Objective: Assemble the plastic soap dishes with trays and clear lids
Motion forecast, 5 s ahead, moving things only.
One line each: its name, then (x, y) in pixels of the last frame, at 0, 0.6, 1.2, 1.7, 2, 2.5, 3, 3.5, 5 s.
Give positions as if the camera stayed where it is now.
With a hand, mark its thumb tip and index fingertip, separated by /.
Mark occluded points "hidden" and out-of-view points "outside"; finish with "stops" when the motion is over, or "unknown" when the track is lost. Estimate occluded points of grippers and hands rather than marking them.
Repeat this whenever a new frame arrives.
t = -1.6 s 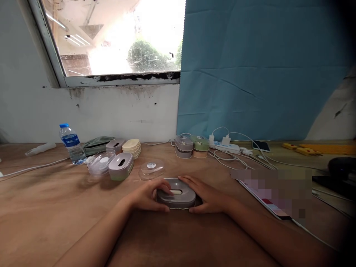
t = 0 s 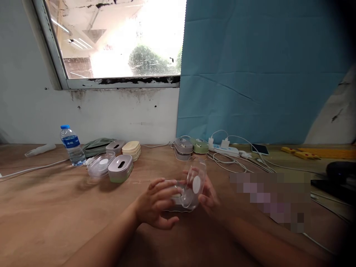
gray soap dish body: (181, 199) (177, 197) (175, 197) (173, 197) (173, 197) (176, 199) (176, 199) (176, 196) (166, 152)
cream soap tray: (181, 211) (177, 210) (174, 210) (172, 210) (172, 211) (173, 213) (175, 213) (175, 209) hidden
clear lid with sticker: (194, 182) (178, 189) (175, 190) (174, 190) (174, 190) (177, 192) (177, 192) (177, 189) (167, 147)
left hand: (176, 217)/(176, 203) (159, 178)/(159, 174) (162, 187)/(160, 179) (159, 189)/(158, 179) (160, 189)/(159, 180) (163, 196)/(169, 183) (161, 213)/(169, 185) (159, 199)/(163, 173) (146, 175)/(146, 171)
right hand: (200, 193)/(193, 170) (188, 202)/(180, 180) (189, 212)/(175, 182) (187, 213)/(175, 183) (188, 213)/(176, 186) (190, 219)/(180, 188) (191, 220)/(180, 188) (196, 211)/(180, 185) (167, 163)/(166, 160)

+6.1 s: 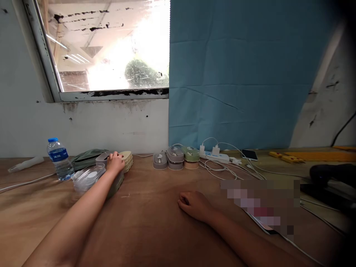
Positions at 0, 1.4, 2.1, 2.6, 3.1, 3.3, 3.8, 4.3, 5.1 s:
cream soap tray: (125, 156) (158, 203) (160, 204) (162, 215) (161, 217) (160, 218) (160, 217) (159, 220) (152, 230)
gray soap dish body: (107, 178) (107, 178) (117, 167) (158, 196) (162, 202) (161, 203) (161, 203) (161, 205) (156, 212)
clear lid with sticker: (88, 177) (88, 177) (88, 177) (88, 177) (88, 177) (88, 177) (88, 174) (97, 166) (147, 176)
left hand: (124, 161)/(125, 159) (128, 189)/(134, 177) (122, 179)/(122, 171) (148, 208)/(153, 198) (149, 212)/(155, 199) (139, 196)/(144, 186) (94, 178)/(95, 173) (102, 169)/(96, 167) (138, 192)/(131, 194)
right hand: (180, 201)/(184, 207) (177, 210)/(171, 206) (177, 217)/(173, 212) (177, 218)/(168, 190) (178, 220)/(168, 203) (180, 222)/(168, 204) (180, 219)/(168, 204) (180, 221)/(168, 206) (166, 224)/(165, 199)

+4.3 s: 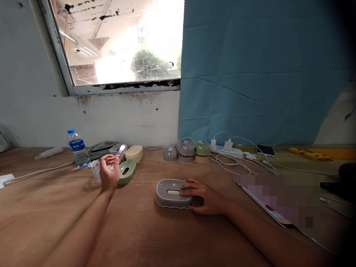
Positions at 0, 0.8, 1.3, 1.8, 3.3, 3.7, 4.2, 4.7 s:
cream soap tray: (174, 206) (170, 214) (172, 214) (174, 215) (172, 209) (169, 209) hidden hidden
gray soap dish body: (174, 194) (171, 199) (172, 197) (175, 202) (173, 197) (170, 197) (166, 150) (166, 148)
clear lid with sticker: (115, 155) (163, 165) (187, 186) (175, 193) (173, 190) (170, 189) (167, 144) (166, 143)
left hand: (118, 158)/(113, 157) (154, 180)/(148, 182) (174, 211)/(171, 198) unknown
right hand: (192, 210)/(181, 195) (181, 211)/(179, 188) (183, 207)/(192, 181) (185, 204)/(179, 182) (182, 215)/(178, 187) (186, 214)/(179, 189) (162, 154)/(168, 144) (160, 162)/(162, 155)

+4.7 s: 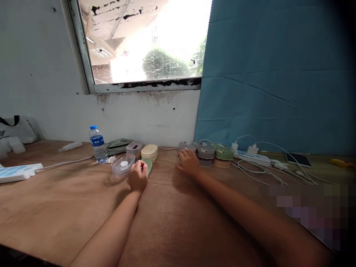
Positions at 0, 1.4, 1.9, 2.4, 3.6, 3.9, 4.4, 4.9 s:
cream soap tray: (149, 150) (199, 199) (196, 201) (196, 202) (197, 203) (200, 215) (199, 217) (196, 217)
green soap dish body: (148, 166) (148, 166) (148, 166) (147, 166) (176, 164) (203, 199) (202, 202) (200, 202)
left hand: (144, 165)/(146, 167) (184, 209)/(190, 203) (165, 178)/(165, 175) (149, 175)/(149, 170) (170, 178)/(168, 170) (192, 211)/(194, 201) (192, 218)/(195, 206) (134, 166)/(137, 158)
right hand: (178, 164)/(180, 157) (220, 223)/(214, 221) (217, 215)/(209, 208) (218, 216)/(210, 212) (219, 214)/(208, 196) (218, 218)/(206, 192) (218, 221)/(202, 198) (220, 224)/(203, 200)

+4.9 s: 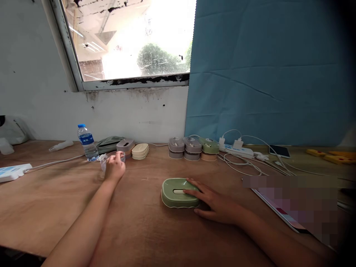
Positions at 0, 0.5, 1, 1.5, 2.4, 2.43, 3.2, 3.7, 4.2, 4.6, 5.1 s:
green soap dish body: (181, 193) (181, 193) (180, 193) (180, 194) (184, 197) (184, 197) (183, 198) (161, 175) (158, 153) stops
clear lid with sticker: (107, 164) (114, 162) (150, 153) (194, 186) (184, 189) (184, 189) (183, 190) (162, 168) (160, 148) stops
left hand: (122, 163)/(126, 155) (115, 161)/(114, 156) (135, 156)/(131, 155) (181, 210)/(173, 196) (170, 210)/(164, 173) (169, 210)/(164, 173) (168, 208)/(168, 178) (146, 170)/(144, 166) (146, 171)/(144, 168) (143, 171)/(144, 168) (144, 170)/(152, 162)
right hand: (198, 212)/(185, 191) (198, 211)/(185, 191) (197, 210)/(184, 192) (190, 210)/(189, 176) (192, 207)/(186, 182) (193, 209)/(185, 183) (201, 215)/(187, 185) (170, 184)/(165, 170) (156, 158)/(157, 153) (160, 164)/(155, 157) (200, 196)/(208, 205)

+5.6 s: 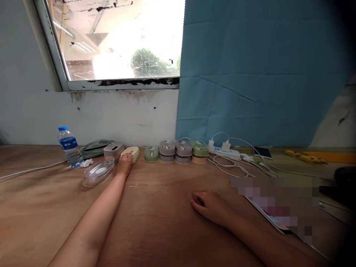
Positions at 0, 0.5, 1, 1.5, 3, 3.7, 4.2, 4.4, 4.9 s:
cream soap tray: (131, 153) (155, 161) (166, 193) (166, 193) (165, 205) (165, 205) (172, 205) (170, 205) (166, 205)
gray soap dish body: (113, 150) (113, 150) (113, 150) (116, 149) (166, 192) (164, 192) (164, 191) (164, 191) (166, 194)
clear lid with sticker: (99, 172) (99, 172) (99, 172) hidden (99, 166) (127, 153) (171, 180) (174, 187) (167, 184)
left hand: (129, 159)/(133, 152) (145, 172)/(147, 171) (139, 171)/(143, 167) (117, 153)/(116, 150) (108, 168)/(111, 162) (116, 157)/(112, 158) (160, 199)/(156, 194) (166, 212)/(164, 199) (154, 205)/(149, 178)
right hand: (193, 200)/(201, 208) (194, 201)/(203, 209) (193, 211)/(185, 199) (195, 211)/(185, 200) (181, 205)/(173, 182) (181, 203)/(172, 181) (171, 215)/(177, 178) (172, 211)/(179, 180) (178, 199)/(173, 180)

